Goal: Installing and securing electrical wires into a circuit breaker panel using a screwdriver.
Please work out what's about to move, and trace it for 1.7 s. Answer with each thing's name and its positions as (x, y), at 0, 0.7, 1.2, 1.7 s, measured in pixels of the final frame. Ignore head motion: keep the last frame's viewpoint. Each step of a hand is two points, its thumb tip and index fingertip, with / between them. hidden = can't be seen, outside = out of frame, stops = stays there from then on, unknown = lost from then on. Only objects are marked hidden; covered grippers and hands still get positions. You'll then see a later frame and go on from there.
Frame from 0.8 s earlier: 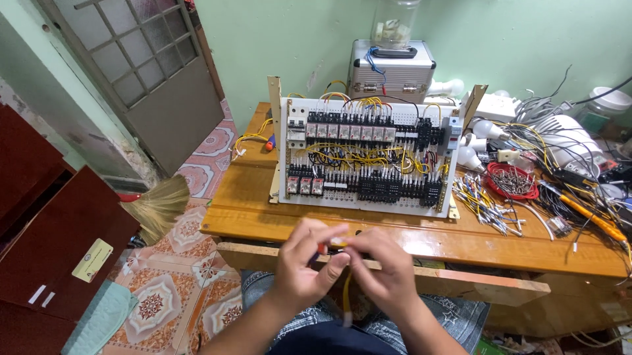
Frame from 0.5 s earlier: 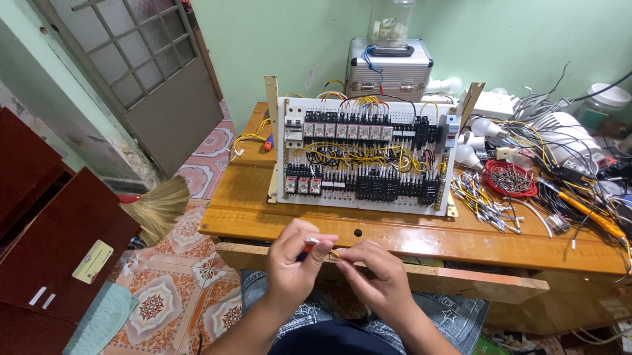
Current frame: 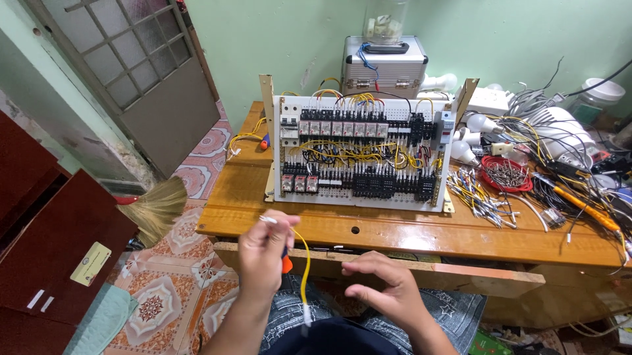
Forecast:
short yellow wire with white ends: (307, 258) (334, 270) (347, 264) (402, 263)
screwdriver with blue and orange handle: (285, 262) (302, 285) (308, 287) (307, 298)
left hand: (282, 225)/(294, 228) (313, 244)/(326, 249) (321, 245)/(332, 250) (327, 251)/(340, 249)
right hand: (346, 294)/(344, 269) (340, 291)/(336, 280) (360, 272)/(354, 265) (409, 280)/(408, 263)

